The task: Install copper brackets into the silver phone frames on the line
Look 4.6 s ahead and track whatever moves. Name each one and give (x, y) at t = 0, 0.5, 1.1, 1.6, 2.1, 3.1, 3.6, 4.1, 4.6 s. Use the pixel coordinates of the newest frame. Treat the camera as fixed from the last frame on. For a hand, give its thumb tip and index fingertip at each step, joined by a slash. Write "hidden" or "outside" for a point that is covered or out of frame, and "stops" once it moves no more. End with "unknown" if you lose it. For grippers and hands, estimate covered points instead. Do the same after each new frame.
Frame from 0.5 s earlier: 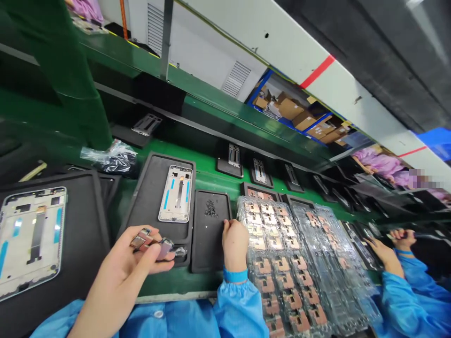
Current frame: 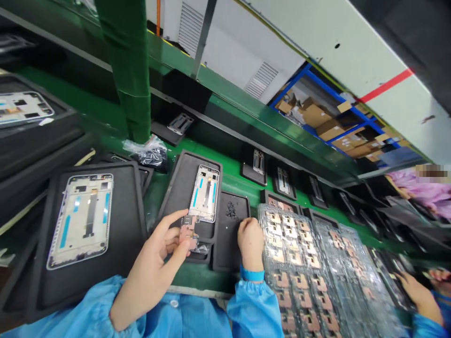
copper bracket: (188, 233) (202, 234) (204, 237) (204, 235) (205, 235) (203, 231) (228, 254) (272, 230) (217, 172)
left hand: (190, 234)/(186, 213) (195, 238)/(203, 221) (197, 239)/(204, 222) (197, 236)/(203, 221) (197, 235)/(203, 221) (200, 237)/(201, 227) (246, 267)/(218, 265) (257, 197)/(237, 223) (206, 200)/(221, 192)
right hand: (247, 221)/(242, 224) (207, 243)/(202, 252) (202, 248)/(202, 263) (201, 245)/(199, 261) (199, 244)/(200, 261) (203, 246)/(203, 259) (236, 254)/(241, 262) (263, 224)/(292, 238) (226, 178)/(222, 171)

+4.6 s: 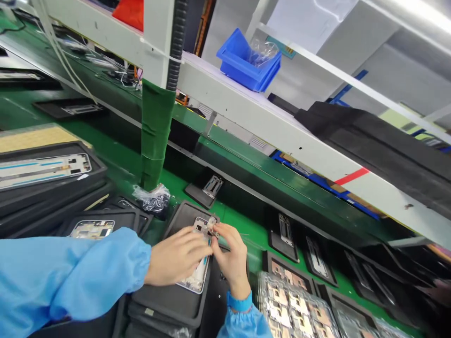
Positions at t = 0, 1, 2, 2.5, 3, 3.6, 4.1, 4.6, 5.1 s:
black tray with silver phone frame: (180, 263) (180, 263) (180, 263) (180, 263) (178, 261) (206, 184) (213, 206) stops
black tray with silver phone frame: (206, 190) (206, 190) (206, 190) (206, 190) (206, 190) (230, 204) (194, 243) (180, 259) (180, 259)
left hand: (195, 260)/(211, 253) (191, 270)/(214, 266) (184, 267)/(206, 233) (184, 268)/(200, 235) (165, 231)/(168, 225) (199, 172)/(194, 167) unknown
right hand: (217, 237)/(213, 229) (208, 235)/(199, 226) (206, 236)/(198, 221) (214, 244)/(199, 223) (233, 230)/(227, 218) (237, 216)/(242, 217) (225, 280)/(223, 282) outside outside

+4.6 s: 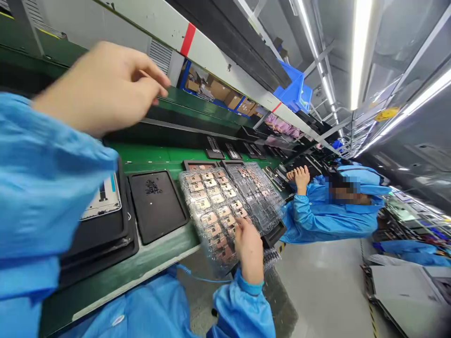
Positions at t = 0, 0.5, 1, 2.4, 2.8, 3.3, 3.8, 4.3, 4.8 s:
copper bracket: hidden (232, 226) (130, 234) (85, 234) (88, 236) (87, 240) (83, 240) (77, 240) (76, 238)
left hand: (172, 89)/(184, 98) (180, 261)/(188, 268) (134, 229)/(146, 228) (90, 227)/(98, 237) (93, 232)/(100, 241) (92, 233)/(100, 242) (88, 229)/(98, 241) (86, 226)/(90, 244) (84, 224)/(91, 239)
right hand: (236, 225)/(230, 218) (242, 224)/(234, 221) (155, 230)/(149, 220) (106, 220)/(120, 216) (104, 222)/(119, 219) (99, 226)/(122, 220) (99, 222)/(115, 221) (102, 220)/(117, 220) (98, 224)/(111, 218)

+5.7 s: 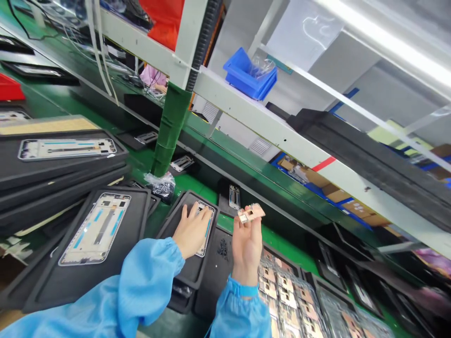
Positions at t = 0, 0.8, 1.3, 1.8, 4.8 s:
copper bracket: (251, 213) (203, 206) (203, 206) (203, 207) hidden
left hand: (203, 227)/(210, 213) (185, 246)/(210, 229) (185, 250)/(211, 230) (181, 248)/(210, 226) unknown
right hand: (258, 217)/(249, 207) (201, 208)/(197, 206) (202, 207)/(198, 206) (203, 208)/(197, 208) (231, 216)/(232, 227)

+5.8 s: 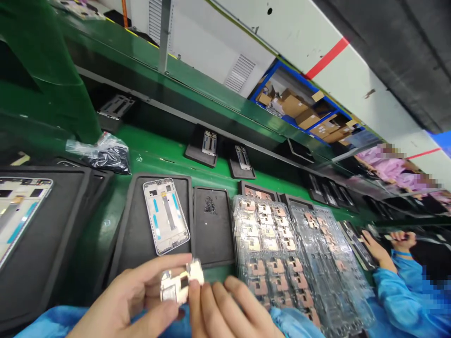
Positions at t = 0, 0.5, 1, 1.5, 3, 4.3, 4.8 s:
copper bracket: (182, 283) (138, 239) (139, 252) (109, 301) (135, 257) (129, 256) (169, 223)
left hand: (169, 289)/(180, 258) (145, 234)/(141, 219) (139, 238)/(155, 237) (127, 271)/(116, 307) (136, 251)/(156, 230) (134, 242)/(146, 232) (146, 215)/(151, 225)

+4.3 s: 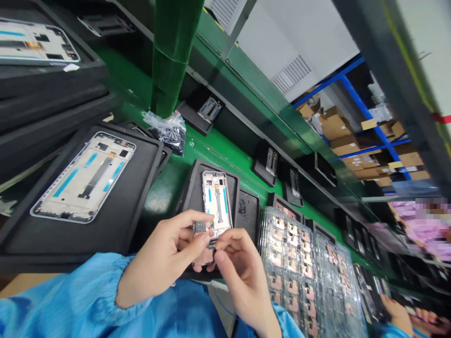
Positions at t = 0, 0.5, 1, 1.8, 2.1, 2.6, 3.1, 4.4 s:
black tray with silver phone frame: (210, 211) (210, 211) (210, 211) (210, 211) (210, 211) (210, 211) (208, 227) (277, 166)
copper bracket: (204, 242) (267, 233) (273, 191) (217, 180) (217, 179) (215, 179) (218, 181) hidden
left hand: (213, 232)/(212, 223) (261, 222)/(242, 227) (237, 206)/(235, 197) (228, 228)/(252, 220) (244, 235)/(256, 221) (239, 235)/(257, 224) (191, 216)/(183, 197) unknown
right hand: (219, 250)/(218, 245) (267, 243)/(282, 229) (282, 196)/(270, 178) (221, 188)/(211, 180) (219, 185)/(209, 180) (215, 192)/(203, 179) (248, 202)/(241, 201) (296, 178)/(296, 177)

